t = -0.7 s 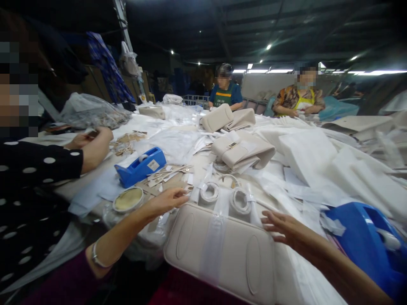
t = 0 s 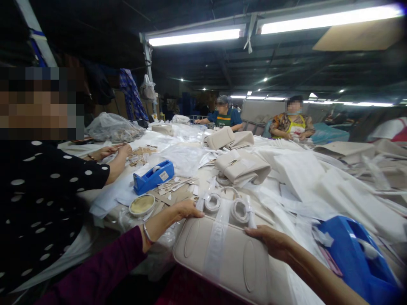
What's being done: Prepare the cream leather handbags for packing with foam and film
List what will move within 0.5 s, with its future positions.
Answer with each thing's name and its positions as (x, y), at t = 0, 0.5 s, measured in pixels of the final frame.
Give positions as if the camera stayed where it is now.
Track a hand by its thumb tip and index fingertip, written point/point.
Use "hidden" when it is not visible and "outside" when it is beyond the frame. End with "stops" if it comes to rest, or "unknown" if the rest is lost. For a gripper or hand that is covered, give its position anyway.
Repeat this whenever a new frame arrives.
cream handbag with wrapped coiled straps: (221, 247) (223, 239)
left hand: (205, 217)/(198, 215) (219, 206)/(224, 194)
right hand: (245, 231)/(241, 237) (265, 234)/(260, 232)

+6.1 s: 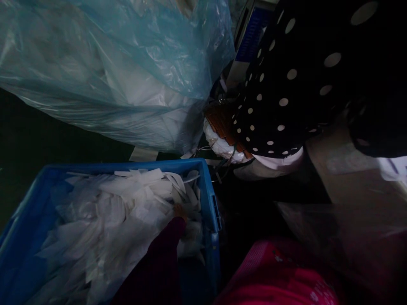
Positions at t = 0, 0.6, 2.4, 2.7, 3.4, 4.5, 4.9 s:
left hand: (194, 218)/(192, 212) (182, 224)/(184, 227) unknown

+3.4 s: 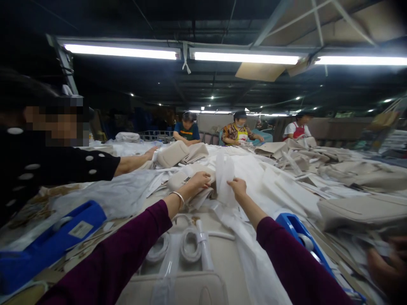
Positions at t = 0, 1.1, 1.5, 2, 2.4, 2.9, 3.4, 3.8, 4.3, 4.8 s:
cream handbag with wrapped coiled straps: (172, 284) outside outside outside outside outside outside outside outside outside
white foam strip: hidden (282, 296) (272, 287) outside outside outside outside outside hidden hidden
left hand: (214, 180)/(213, 179) (237, 280)/(225, 290) (231, 273)/(222, 285) (226, 268)/(220, 280) (227, 270)/(224, 280) (229, 274)/(228, 273) (233, 289)/(231, 296) (231, 286)/(230, 292) (229, 285)/(226, 292) (209, 258)/(221, 250)

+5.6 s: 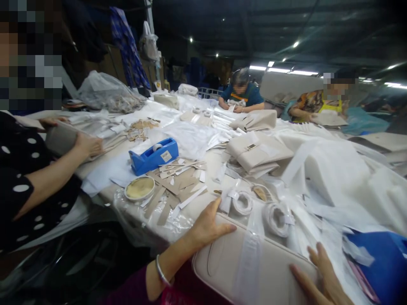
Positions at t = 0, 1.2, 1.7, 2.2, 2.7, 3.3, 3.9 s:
cream handbag with wrapped coiled straps: (251, 263) (253, 232) (251, 217) (237, 236) (235, 246) (226, 246) (236, 258)
white foam strip: (293, 168) (293, 168) (296, 158) (263, 133) (165, 236) (206, 245) (200, 245)
right hand: (298, 264)/(320, 238) (203, 219)/(214, 216) (207, 207)/(214, 211) (205, 214)/(212, 214) (210, 207)/(219, 220) (214, 209)/(220, 220) (210, 209)/(218, 221)

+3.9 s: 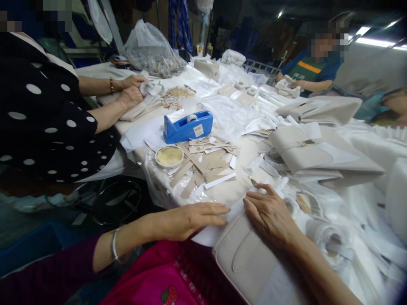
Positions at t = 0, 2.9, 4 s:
cream handbag with wrapped coiled straps: (270, 267) (331, 55) (266, 93)
left hand: (209, 222)/(233, 224) (309, 37)/(292, 55) (261, 82)/(258, 82)
right hand: (244, 201)/(250, 216) (378, 47)/(366, 49) (310, 110)/(304, 100)

